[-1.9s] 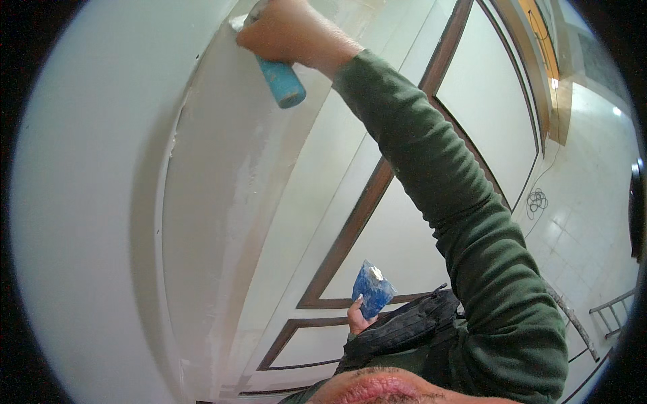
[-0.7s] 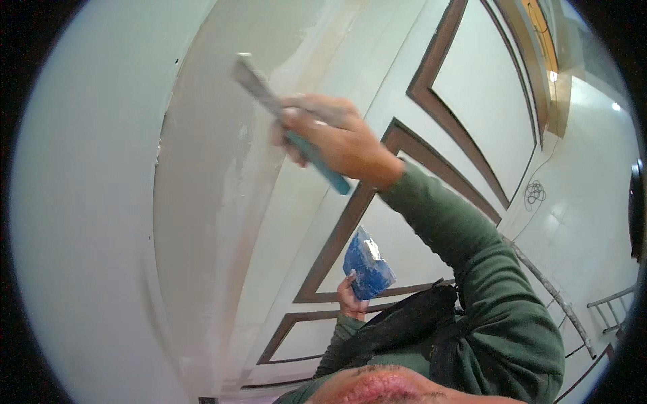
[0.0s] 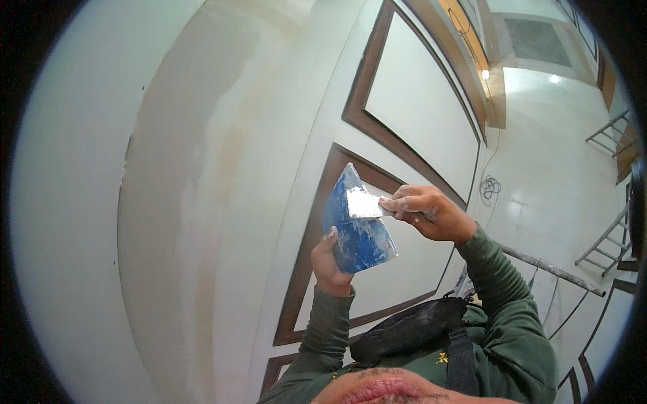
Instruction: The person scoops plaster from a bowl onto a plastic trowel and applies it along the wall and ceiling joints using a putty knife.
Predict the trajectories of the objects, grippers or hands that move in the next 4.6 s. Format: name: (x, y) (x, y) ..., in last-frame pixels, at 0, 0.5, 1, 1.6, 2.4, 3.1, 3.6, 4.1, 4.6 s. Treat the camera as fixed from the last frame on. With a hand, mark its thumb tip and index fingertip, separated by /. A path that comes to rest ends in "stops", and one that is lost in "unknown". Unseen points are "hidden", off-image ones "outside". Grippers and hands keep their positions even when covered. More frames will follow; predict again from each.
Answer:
putty knife with teal handle: (382, 207) (412, 248) (434, 247) (416, 249) (397, 247) (431, 205) (422, 182) (304, 59) (262, 27)
blue plastic trowel: (356, 224) (365, 256) (367, 252) (369, 259) (371, 257) (363, 250) (348, 246) (343, 258) (345, 261)
left hand: (334, 231)/(345, 217) (340, 261)/(348, 244) (343, 254)/(350, 239) (349, 258)/(351, 246) (350, 259)/(351, 245) (349, 255)/(352, 245) (335, 255)/(333, 244) (327, 266)/(330, 256) (332, 269)/(332, 260)
right hand: (399, 217)/(381, 205) (426, 258)/(411, 249) (448, 250)/(433, 244) (436, 249)/(424, 245) (426, 247)/(416, 243) (400, 246)/(407, 243) (409, 222)/(411, 218) (301, 37)/(287, 51) (256, 13)/(249, 19)

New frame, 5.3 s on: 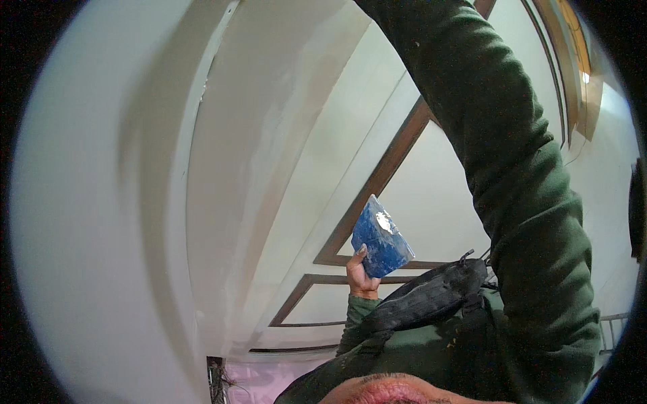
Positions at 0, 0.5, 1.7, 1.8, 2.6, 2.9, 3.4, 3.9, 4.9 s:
putty knife with teal handle: outside outside outside outside (243, 16) (233, 56) outside outside outside
blue plastic trowel: (380, 239) (381, 246) (376, 250) (375, 249) (377, 251) (375, 250) (375, 251) (375, 252) (372, 257)
left hand: (363, 247)/(368, 235) (363, 251)/(369, 242) (361, 254)/(368, 246) stops
right hand: outside outside outside outside outside (227, 29)/(221, 37) outside outside outside

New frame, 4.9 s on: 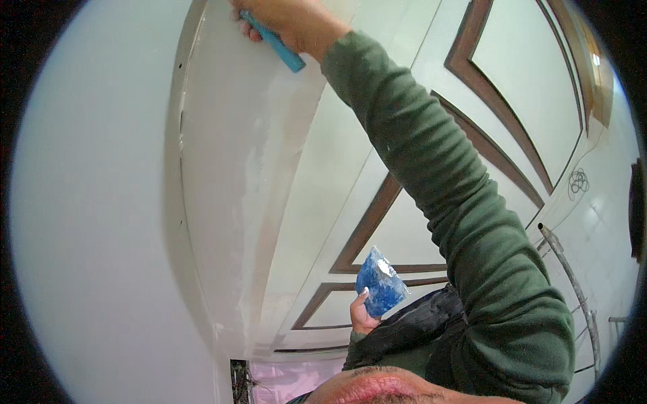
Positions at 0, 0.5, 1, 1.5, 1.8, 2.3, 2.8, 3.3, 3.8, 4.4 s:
putty knife with teal handle: (254, 22) (228, 124) (231, 70) (239, 80) (234, 46) (231, 54) (232, 50) (245, 113) (323, 91) (434, 276)
blue plastic trowel: (380, 283) (381, 281) (385, 276) (389, 272) (391, 272) (389, 274) (391, 275) (387, 274) (386, 277) (408, 274)
right hand: outside/(232, 11) (217, 116)/(215, 112) (204, 26)/(220, 24) (220, 48)/(231, 48) (215, 19)/(231, 18) (184, 19)/(203, 9) (208, 38)/(219, 27) (217, 97)/(227, 106) (306, 55)/(291, 62) (443, 292)/(432, 278)

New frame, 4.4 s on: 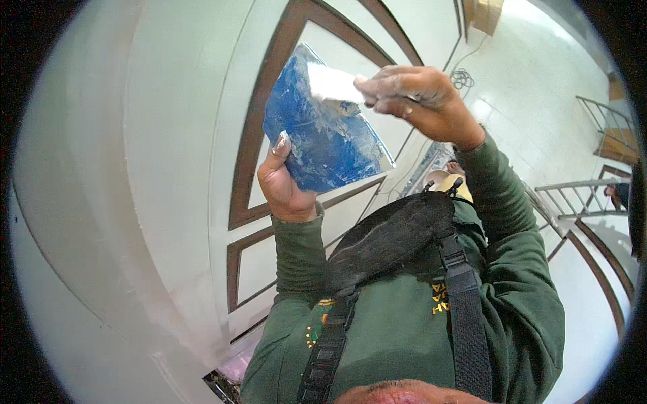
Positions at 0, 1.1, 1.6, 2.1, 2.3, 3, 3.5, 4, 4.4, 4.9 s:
putty knife with teal handle: (362, 89) (399, 109) (372, 120) (387, 103) (399, 71) hidden hidden hidden hidden hidden
blue plastic trowel: (321, 126) (326, 129) (328, 135) (314, 133) (311, 139) (299, 145) (296, 155) (299, 154) stops
left hand: (282, 138)/(294, 114) (296, 137)/(297, 116) (301, 142)/(304, 123) (283, 140)/(291, 125) (285, 151)/(295, 137) (276, 157)/(275, 140) (277, 169)/(277, 153) (278, 168)/(280, 152) (280, 167)/(281, 148) (282, 171)/(283, 154)
right hand: (383, 110)/(362, 89) (420, 119)/(401, 105) (403, 125)/(386, 119) (412, 101)/(399, 98) (394, 67)/(392, 72) unknown

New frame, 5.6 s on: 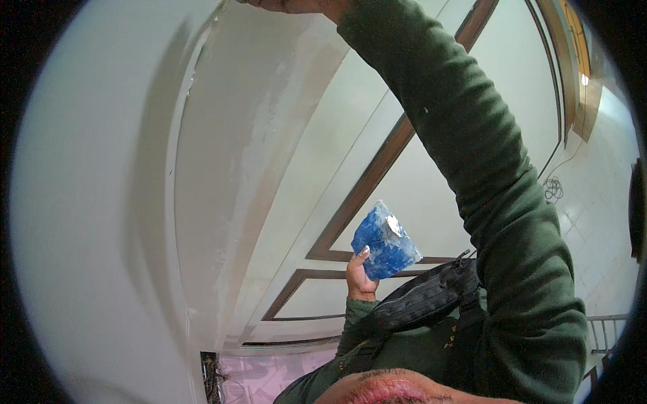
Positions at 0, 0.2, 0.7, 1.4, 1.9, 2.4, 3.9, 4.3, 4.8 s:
putty knife with teal handle: (394, 84) (414, 109) (452, 164) (458, 187) (450, 192) (446, 198) (329, 71) (278, 20) (316, 8)
blue plastic trowel: (384, 242) (382, 242) (380, 223) (416, 205) (415, 208) (417, 209) (386, 217) (385, 223) (383, 225)
left hand: (368, 249)/(370, 235) (366, 248)/(370, 234) (360, 233)/(366, 218) (394, 208)/(397, 190) (390, 213)/(395, 195) (394, 215)/(399, 196) (372, 228)/(370, 214) (373, 233)/(370, 217) (372, 237)/(370, 224)
right hand: outside outside (441, 125)/(421, 115) (485, 191)/(483, 189) (480, 189)/(472, 190) (469, 199)/(473, 196) (324, 43)/(303, 54) outside/(281, 7) (290, 15)/(287, 5)

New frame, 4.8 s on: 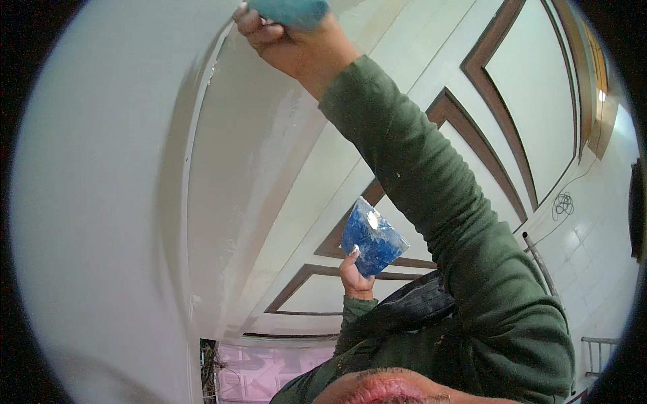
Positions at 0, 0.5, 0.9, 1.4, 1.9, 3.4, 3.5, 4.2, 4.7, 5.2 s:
putty knife with teal handle: (275, 8) (299, 5) (272, 18) (272, 13) (299, 35) (268, 19) (263, 22) (260, 51) (290, 12) (320, 40)
blue plastic trowel: (372, 238) (371, 243) (370, 240) (370, 245) (373, 244) (365, 249) (365, 248) (365, 253) (365, 254) (369, 250)
left hand: (358, 249)/(360, 235) (358, 252)/(357, 238) (355, 248)/(357, 237) (356, 251)/(358, 239) (358, 253)/(360, 241) (350, 257)/(354, 247) (349, 257)/(354, 248) (350, 260)/(355, 250) (349, 259)/(355, 251) (353, 255)/(361, 248)
right hand: (243, 19)/(246, 8) outside outside/(255, 3) outside/(249, 6) (295, 10)/(279, 18) outside outside (252, 38)/(251, 50) outside outside

